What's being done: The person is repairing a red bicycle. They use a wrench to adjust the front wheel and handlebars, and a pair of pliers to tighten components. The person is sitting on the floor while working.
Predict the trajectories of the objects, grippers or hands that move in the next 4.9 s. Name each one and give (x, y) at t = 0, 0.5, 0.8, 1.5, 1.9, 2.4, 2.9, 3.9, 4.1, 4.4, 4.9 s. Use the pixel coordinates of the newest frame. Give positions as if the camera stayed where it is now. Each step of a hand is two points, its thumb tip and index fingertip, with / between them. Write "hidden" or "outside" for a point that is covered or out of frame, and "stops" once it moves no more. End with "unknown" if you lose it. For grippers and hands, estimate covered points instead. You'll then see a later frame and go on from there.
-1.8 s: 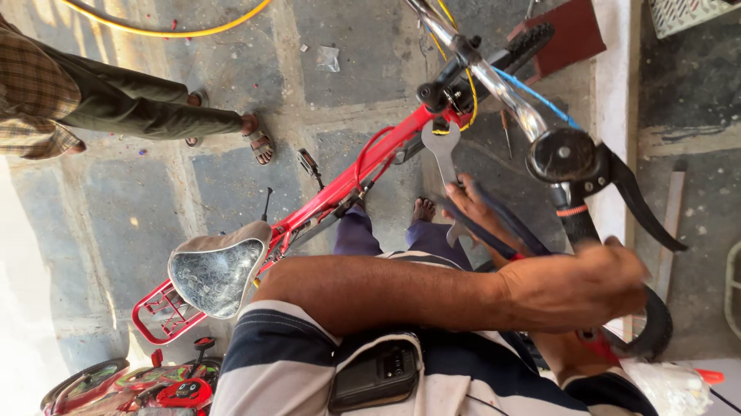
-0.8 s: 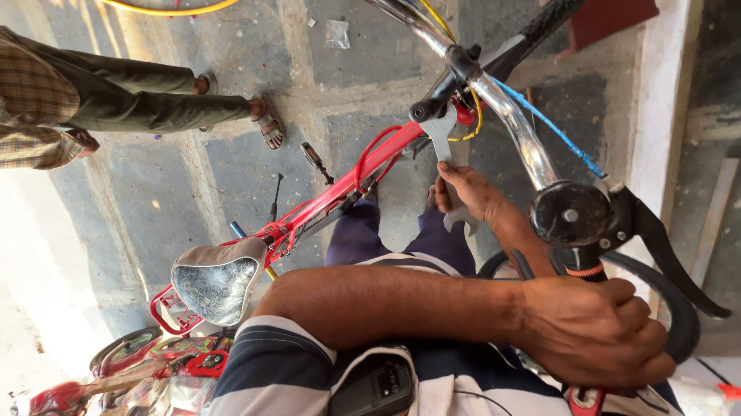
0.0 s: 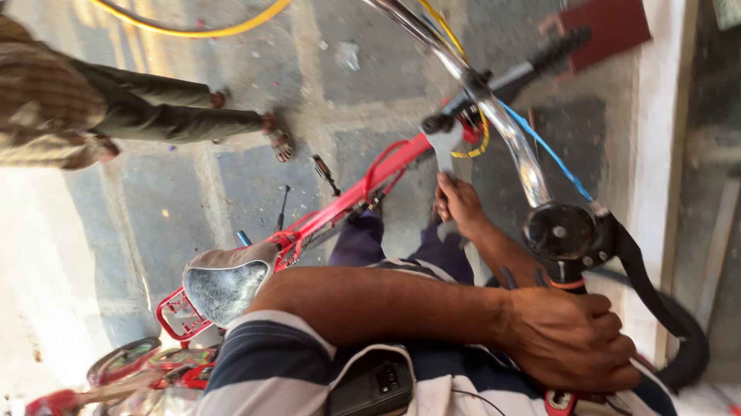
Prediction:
red bicycle: (359, 194) (334, 197) (320, 162) (295, 188) (254, 172) (328, 172) (366, 200) (391, 207) (397, 217) (420, 195) (420, 195)
large silver open-ended wrench: (447, 173) (445, 172) (434, 157) (438, 180) (714, 329) (675, 382) (666, 402) outside outside outside (544, 247)
red pliers with dark handles: (546, 358) (522, 268) (527, 280) (540, 315) (540, 328) (389, 210) (264, 46) (270, 31) (309, 98) (416, 188) (495, 282)
left hand: (607, 389)/(598, 362) (613, 351)/(613, 322) (629, 296)/(619, 270) (570, 317)/(585, 274) (577, 336)/(632, 319) (347, 252)/(404, 193) outside outside (280, 27)/(297, 27) (436, 219)/(441, 216) (536, 363)/(559, 253)
right hand: (441, 174)/(440, 193) (448, 183)/(448, 210) (441, 170)/(439, 199) (436, 189)/(435, 204) (593, 264)/(582, 262) (611, 365)/(610, 361) (666, 395)/(671, 390) (602, 402)/(599, 410) (620, 407)/(609, 409) (573, 409)/(578, 390) (458, 283)/(467, 269)

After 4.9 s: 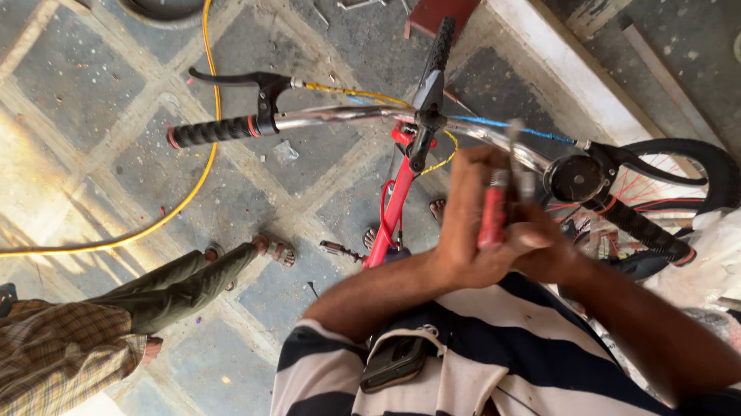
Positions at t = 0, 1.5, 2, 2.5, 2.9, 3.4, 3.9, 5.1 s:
red bicycle: (393, 208) (407, 216) (397, 237) (397, 237) (397, 237) (416, 238) (409, 241) (380, 220)
large silver open-ended wrench: (518, 168) (706, 260) (539, 222) (436, 199) (468, 168) (447, 169) stops
red pliers with dark handles: (493, 210) (685, 264) (548, 239) (405, 215) (585, 256) (599, 219) (593, 222) (561, 185)
left hand: (563, 241)/(516, 160) (415, 112)/(423, 132) (397, 181)/(405, 191) (366, 205)/(387, 198) (545, 265)/(575, 228) (636, 236)/(641, 203) (649, 227)/(628, 209) (648, 186)/(638, 170)
right hand: (483, 240)/(480, 224) (643, 251)/(641, 255) (537, 242)/(539, 234) (439, 211)/(441, 200) (474, 178)/(483, 182) (448, 170)/(450, 179) (434, 167)/(439, 177) (455, 176)/(465, 193)

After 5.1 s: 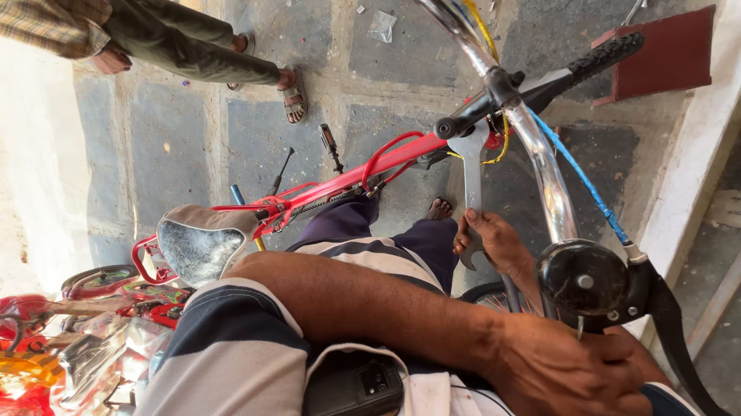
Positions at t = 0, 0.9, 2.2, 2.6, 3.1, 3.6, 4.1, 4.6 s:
red bicycle: (353, 179) (345, 157) (368, 169) (386, 172) (377, 177) (385, 188) (388, 185) (318, 167)
large silver open-ended wrench: (472, 191) (454, 172) outside outside outside outside outside (655, 404)
red pliers with dark handles: (533, 324) (550, 382) (411, 111) (413, 134) (373, 113) (273, 23) (241, 15) (218, 53)
left hand: (593, 414)/(604, 395) (600, 413)/(609, 393) (430, 129)/(441, 90) (429, 127)/(448, 113) (343, 51)/(355, 44) outside outside outside
right hand: (471, 208)/(461, 229) (436, 191)/(431, 208) outside/(599, 412) outside/(586, 412) outside outside outside (603, 342)/(620, 326)

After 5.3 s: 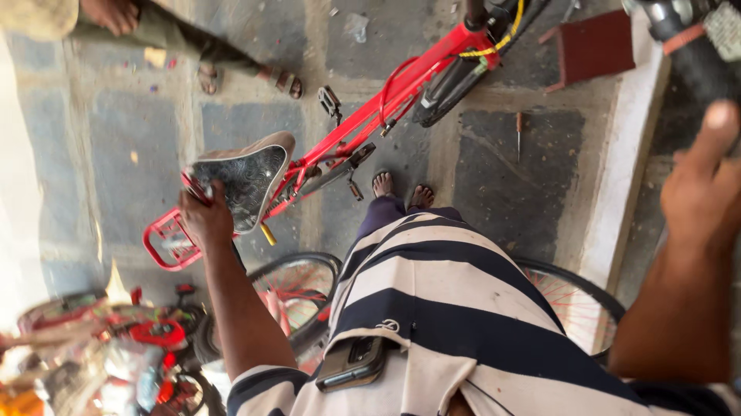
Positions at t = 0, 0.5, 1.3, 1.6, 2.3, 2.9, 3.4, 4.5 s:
red bicycle: (353, 129) (348, 98) (338, 83) (351, 75) (272, 131) stops
large silver open-ended wrench: hidden hidden (547, 101) (584, 189) (652, 64) (635, 2) (628, 11) outside
red pliers with dark handles: (206, 202) (193, 148) (156, 141) (187, 136) (624, 57) outside outside outside
left hand: (221, 181)/(196, 188) (211, 138)/(183, 138) (176, 127)/(151, 136) (219, 115)/(192, 124) (675, 5)/(677, 16) outside outside (605, 59)/(576, 28)
right hand: (708, 130)/(688, 146) (666, 40)/(681, 23) (561, 129)/(573, 107) (573, 206)/(583, 212) (714, 105)/(734, 78) (739, 178)/outside (733, 52)/(731, 55) (623, 80)/(620, 85)

